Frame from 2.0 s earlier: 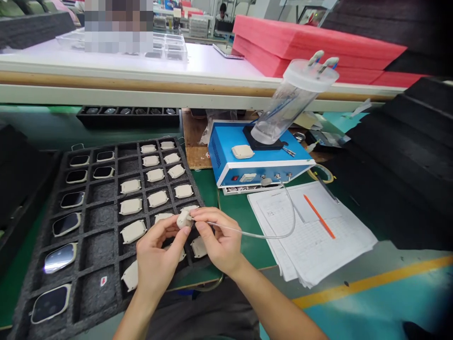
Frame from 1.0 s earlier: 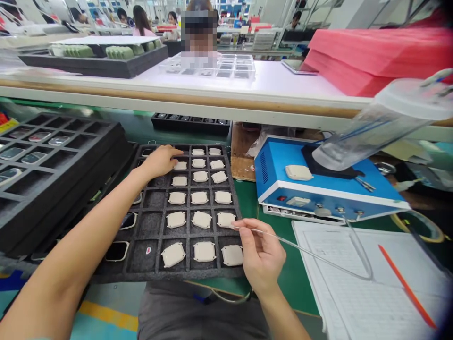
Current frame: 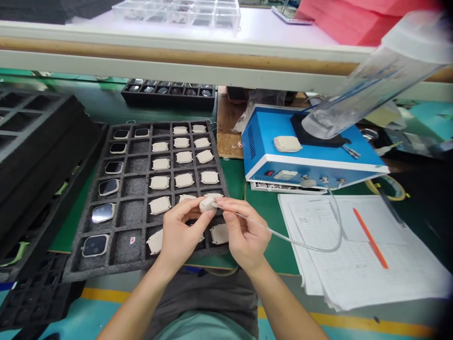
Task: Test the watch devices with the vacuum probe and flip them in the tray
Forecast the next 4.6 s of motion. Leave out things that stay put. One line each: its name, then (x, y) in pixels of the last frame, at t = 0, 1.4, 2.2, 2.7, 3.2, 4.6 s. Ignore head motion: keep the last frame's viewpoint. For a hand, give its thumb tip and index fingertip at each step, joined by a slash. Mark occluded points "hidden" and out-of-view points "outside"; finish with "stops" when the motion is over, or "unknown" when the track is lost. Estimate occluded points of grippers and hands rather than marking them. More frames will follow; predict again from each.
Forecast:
beige smartwatch body: (207, 204) (207, 201) (211, 199) (208, 202) (209, 200) (153, 128)
left hand: (214, 211)/(213, 200) (214, 210)/(213, 199) (214, 209)/(213, 198) (213, 210)/(213, 199) (214, 209)/(213, 198) (160, 105)/(157, 113)

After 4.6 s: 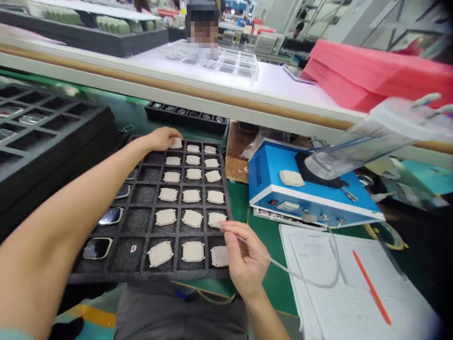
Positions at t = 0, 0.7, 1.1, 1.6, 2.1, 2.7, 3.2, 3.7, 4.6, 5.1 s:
vacuum probe with clear tube: (249, 245) (252, 235) (256, 240) stops
beige smartwatch body: hidden (175, 148) (215, 215) (220, 215) (218, 215) (217, 216) stops
left hand: (184, 124)/(179, 130) (176, 155)/(176, 154) (218, 221)/(209, 206) (219, 224)/(208, 215) stops
right hand: (230, 232)/(223, 231) (236, 231)/(229, 228) (238, 230)/(233, 227) (236, 230)/(233, 225) (236, 230)/(233, 224) stops

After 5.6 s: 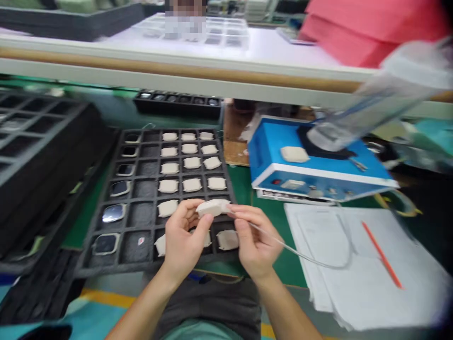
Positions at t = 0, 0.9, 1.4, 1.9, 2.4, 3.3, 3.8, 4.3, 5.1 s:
vacuum probe with clear tube: (258, 228) (250, 232) (253, 226) (253, 224) stops
beige smartwatch body: (212, 208) (132, 246) stops
beige smartwatch body: (106, 244) (102, 257) (161, 220) (217, 208) stops
left hand: (205, 215)/(199, 207) (102, 260)/(109, 243) (159, 223)/(161, 217) (219, 218)/(217, 210) stops

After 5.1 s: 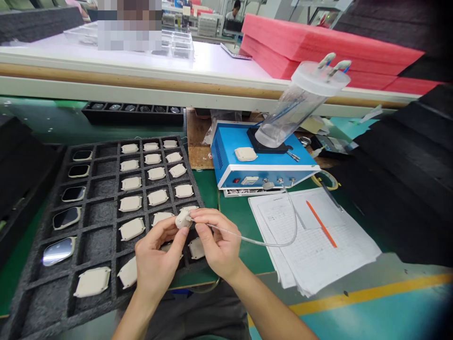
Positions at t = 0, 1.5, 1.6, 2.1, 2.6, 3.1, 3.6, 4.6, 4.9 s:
beige smartwatch body: (183, 220) (183, 221) (175, 225) (100, 245) stops
beige smartwatch body: (59, 251) (59, 251) (59, 251) (62, 264) (144, 232) (183, 221) stops
left hand: (187, 229)/(185, 220) (180, 232)/(182, 222) (159, 236)/(165, 219) (70, 265)/(84, 245) (141, 238)/(140, 226) (188, 227)/(183, 219) stops
right hand: (199, 224)/(193, 223) (200, 230)/(194, 231) (203, 231)/(199, 231) (200, 232)/(201, 228) (201, 232)/(196, 232) (199, 226)/(192, 225) stops

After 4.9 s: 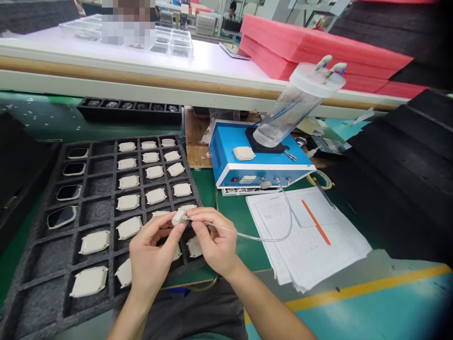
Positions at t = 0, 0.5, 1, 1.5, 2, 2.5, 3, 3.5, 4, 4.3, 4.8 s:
beige smartwatch body: (180, 218) (180, 218) (179, 219) (179, 218) (180, 217) (99, 221) (98, 215) stops
beige smartwatch body: (62, 217) (62, 217) (62, 217) (62, 217) (62, 217) (62, 218) (62, 219) (182, 220) stops
left hand: (185, 225)/(181, 215) (185, 225)/(180, 215) (185, 226)/(181, 217) (185, 224)/(180, 215) (186, 225)/(181, 215) (98, 219)/(113, 213) (68, 224)/(73, 216) (188, 229)/(183, 219) stops
right hand: (196, 222)/(189, 222) (195, 222)/(189, 222) (196, 222)/(189, 224) (195, 221)/(188, 223) (194, 221)/(187, 222) (197, 231)/(193, 231) (199, 229)/(197, 226) (198, 224)/(192, 224) stops

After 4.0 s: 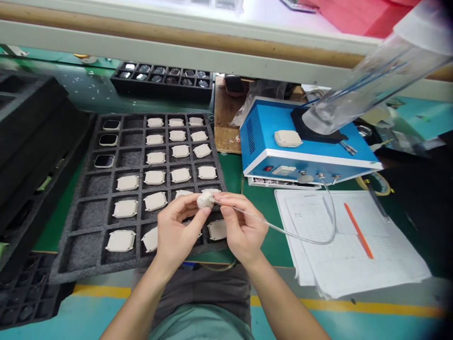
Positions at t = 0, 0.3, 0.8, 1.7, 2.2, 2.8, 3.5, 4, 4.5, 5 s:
beige smartwatch body: (205, 200) (205, 200) (206, 197) (205, 198) (205, 198) (205, 197) (205, 198) (120, 166) (123, 160) (123, 160)
beige smartwatch body: (104, 161) (104, 161) (104, 161) (104, 161) (104, 161) (104, 161) (104, 161) (105, 160) (106, 159) (168, 187)
left hand: (211, 209)/(208, 198) (211, 209)/(208, 198) (210, 207)/(206, 197) (210, 207)/(206, 196) (208, 208)/(204, 197) (210, 207)/(206, 196) (211, 208)/(207, 197) (118, 158)/(131, 157) (106, 164)/(114, 158) (166, 184)/(163, 172)

